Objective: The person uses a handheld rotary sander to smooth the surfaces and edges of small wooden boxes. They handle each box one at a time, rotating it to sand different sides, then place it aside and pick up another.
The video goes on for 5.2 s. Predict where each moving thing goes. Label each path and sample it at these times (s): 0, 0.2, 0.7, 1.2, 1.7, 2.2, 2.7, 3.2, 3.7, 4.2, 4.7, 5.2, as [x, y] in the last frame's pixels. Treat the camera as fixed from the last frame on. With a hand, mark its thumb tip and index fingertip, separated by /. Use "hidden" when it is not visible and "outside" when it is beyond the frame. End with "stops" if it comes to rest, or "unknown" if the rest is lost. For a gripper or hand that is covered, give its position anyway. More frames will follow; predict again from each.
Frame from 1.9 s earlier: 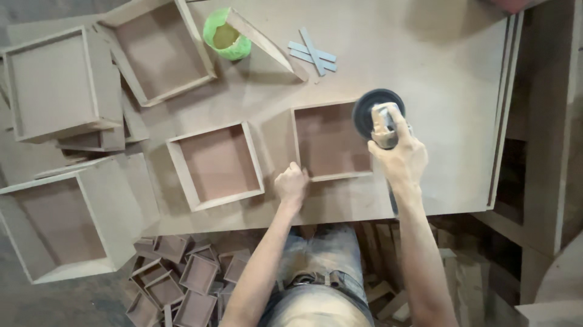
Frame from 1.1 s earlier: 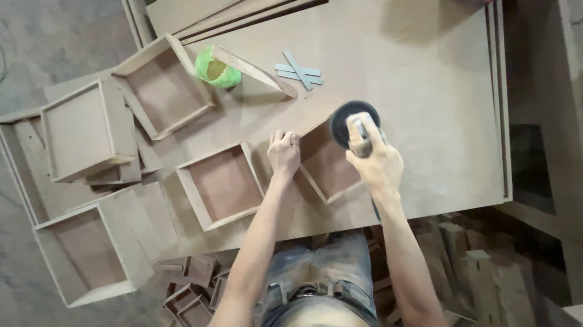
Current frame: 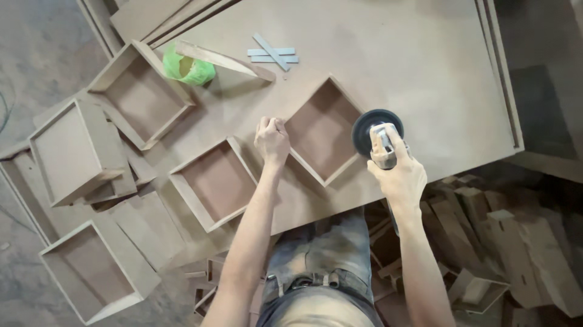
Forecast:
handheld rotary sander with black disc: [383, 148] [393, 168] [394, 209] [317, 170] [315, 169] [348, 192] [413, 188] [385, 193] [438, 131] [361, 103] [348, 90] [384, 116]
small square wooden box: [325, 132] [327, 132] [337, 130] [346, 121] [342, 121] [342, 114] [347, 117] [342, 122] [341, 125] [337, 128] stops
left hand: [278, 118]/[280, 124] [278, 119]/[279, 124] [296, 118]/[291, 123] [307, 109]/[303, 109] [303, 108]/[300, 106] [302, 100]/[304, 98] [309, 104]/[309, 97] [303, 111]/[303, 105] [302, 110]/[301, 106] [299, 112]/[299, 109] stops
right hand: [368, 162]/[390, 128] [377, 180]/[400, 150] [379, 220]/[403, 193] [314, 186]/[313, 158] [313, 185]/[310, 155] [339, 207]/[351, 177] [394, 198]/[418, 172] [378, 202]/[381, 177] [423, 145]/[441, 110] [348, 121]/[364, 82] [339, 110]/[346, 68] [369, 134]/[388, 95]

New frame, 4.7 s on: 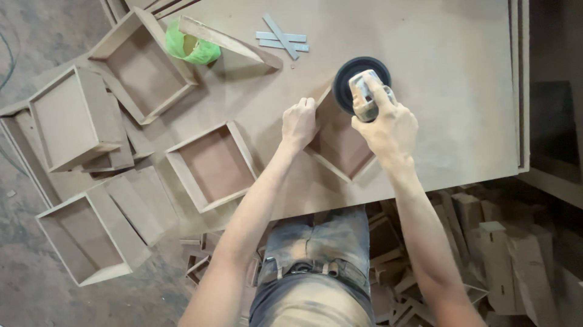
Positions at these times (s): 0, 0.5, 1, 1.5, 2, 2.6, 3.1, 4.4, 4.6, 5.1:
handheld rotary sander with black disc: [367, 98] [401, 129] [431, 197] [455, 263] [442, 245] [340, 150] [374, 136] [358, 142] [357, 138] [418, 171]
small square wooden box: [346, 129] [345, 128] [347, 135] [343, 132] [354, 134] [365, 142] [355, 145] [364, 160] [360, 160] [354, 158]
left hand: [312, 115]/[312, 110] [312, 113]/[309, 110] [312, 118]/[307, 111] [374, 151]/[372, 152] [352, 185]/[357, 184] [334, 174]/[327, 180] [327, 174]/[320, 182] [320, 161]/[314, 164] [317, 163]/[312, 166] [314, 164]/[308, 169]
right hand: [355, 117]/[368, 75] [383, 146]/[409, 108] [409, 202]/[444, 182] [433, 256]/[480, 248] [418, 244]/[461, 229] [334, 168]/[335, 137] [367, 152]/[376, 117] [348, 159]/[362, 125] [347, 155]/[359, 120] [401, 182]/[429, 153]

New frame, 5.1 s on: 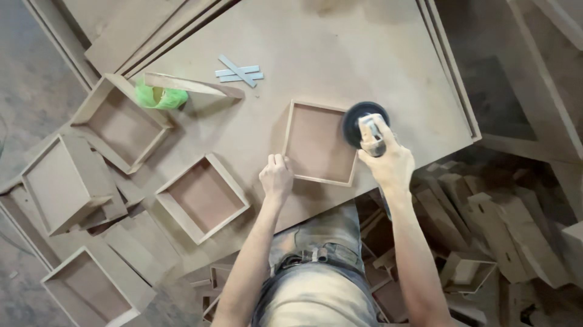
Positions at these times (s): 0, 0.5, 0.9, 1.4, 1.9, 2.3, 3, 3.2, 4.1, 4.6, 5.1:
handheld rotary sander with black disc: [372, 137] [395, 191] [360, 187] [304, 178] [355, 170] [374, 139] [359, 125] [360, 153] [432, 235] [437, 217] [447, 212]
small square wooden box: [322, 144] [321, 136] [323, 121] [318, 113] [317, 114] [314, 120] [313, 121] [313, 119] [320, 94] [296, 140] [285, 138]
left hand: [285, 157]/[281, 162] [294, 123]/[293, 96] [297, 85]/[293, 87] [289, 82]/[285, 83] [287, 83]/[283, 83] [285, 89]/[280, 90] [284, 89]/[280, 91] [283, 88]/[279, 89] [279, 95]/[281, 80] [257, 162]/[259, 148] [273, 164]/[271, 169]
right hand: [360, 151]/[377, 118] [379, 199]/[406, 173] [347, 200]/[363, 171] [301, 196]/[302, 167] [346, 184]/[358, 154] [359, 150]/[382, 119] [348, 139]/[362, 105] [351, 168]/[365, 136] [408, 231]/[454, 218] [410, 216]/[458, 196] [425, 212]/[484, 201]

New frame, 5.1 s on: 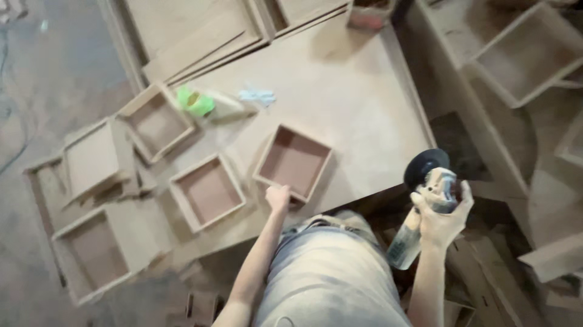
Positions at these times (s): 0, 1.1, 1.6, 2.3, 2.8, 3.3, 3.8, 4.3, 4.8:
handheld rotary sander with black disc: [432, 194] [453, 254] [430, 234] [372, 210] [357, 230] [327, 221] [267, 220] [292, 202] [282, 220]
small square wooden box: [292, 164] outside outside hidden hidden hidden hidden hidden hidden
small square wooden box: [208, 192] hidden hidden [219, 198] [276, 191] [291, 191] stops
left hand: [281, 184]/[278, 191] outside [310, 160]/[311, 162] [242, 215]/[242, 207] [263, 201]/[252, 195] [270, 196]/[267, 193] [273, 200]/[270, 193] stops
right hand: [415, 195]/[457, 183] [455, 254]/[465, 249] [439, 230]/[445, 220] [378, 200]/[375, 190] [353, 224]/[375, 207] [316, 227]/[340, 204] [270, 236]/[269, 200] [287, 220]/[298, 189] [285, 235]/[287, 203]

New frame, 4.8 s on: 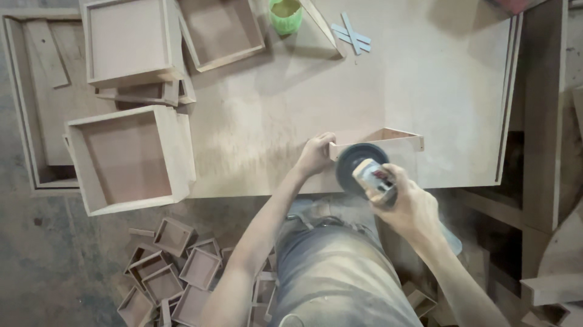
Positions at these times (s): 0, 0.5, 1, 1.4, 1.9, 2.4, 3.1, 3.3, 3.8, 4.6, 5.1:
handheld rotary sander with black disc: [374, 181] [375, 164] [416, 171] [398, 174] [476, 195] [432, 202] [347, 117] [337, 107] [397, 113] [403, 111] [407, 138]
small square wooden box: [375, 150] [373, 149] [362, 154] [361, 152] [362, 148] [352, 133] [355, 129] [354, 134] [345, 138] [339, 141] [340, 138]
left hand: [337, 153]/[332, 146] [336, 155]/[333, 144] [332, 155]/[331, 148] [334, 154]/[331, 148] [332, 151]/[328, 147] [319, 152]/[313, 138] [320, 153]/[316, 160] [318, 159]/[317, 161] [319, 159]/[311, 165] stops
right hand: [371, 199]/[389, 165] [367, 183]/[391, 154] [406, 185]/[434, 157] [394, 183]/[417, 160] [454, 201]/[498, 194] [413, 210]/[449, 203] [339, 133]/[352, 97] [332, 124]/[338, 88] [384, 127]/[406, 96] [389, 123]/[415, 96] [393, 149]/[417, 123]

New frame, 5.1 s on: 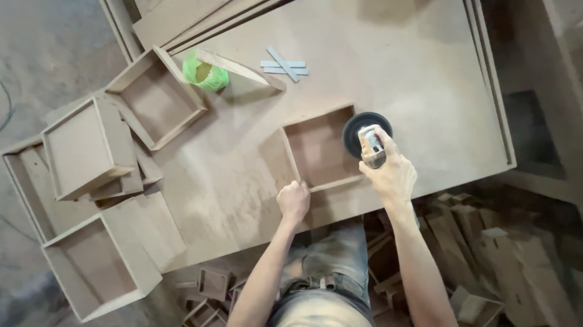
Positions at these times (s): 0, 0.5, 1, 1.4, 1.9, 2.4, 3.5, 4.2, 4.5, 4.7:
handheld rotary sander with black disc: [373, 147] [378, 196] [398, 228] [378, 208] [315, 168] [326, 174] [434, 147] [440, 236] [404, 205] [351, 165]
small square wooden box: [324, 149] [318, 149] [321, 150] [347, 124] [349, 122] [347, 123] [337, 128] [329, 122] [351, 153] [348, 153]
left hand: [302, 181]/[299, 190] [300, 182]/[296, 191] [297, 144]/[286, 129] [316, 106]/[310, 109] [317, 107]/[310, 110] [314, 108]/[308, 112] [308, 111]/[305, 106] [326, 165]/[329, 160] [333, 189]/[326, 192] [324, 187]/[310, 194]
right hand: [361, 163]/[379, 127] [366, 209]/[387, 180] [380, 235]/[410, 215] [362, 218]/[385, 193] [310, 183]/[314, 153] [323, 185]/[326, 157] [415, 159]/[447, 131] [419, 237]/[459, 221] [384, 211]/[416, 186] [341, 180]/[354, 148]

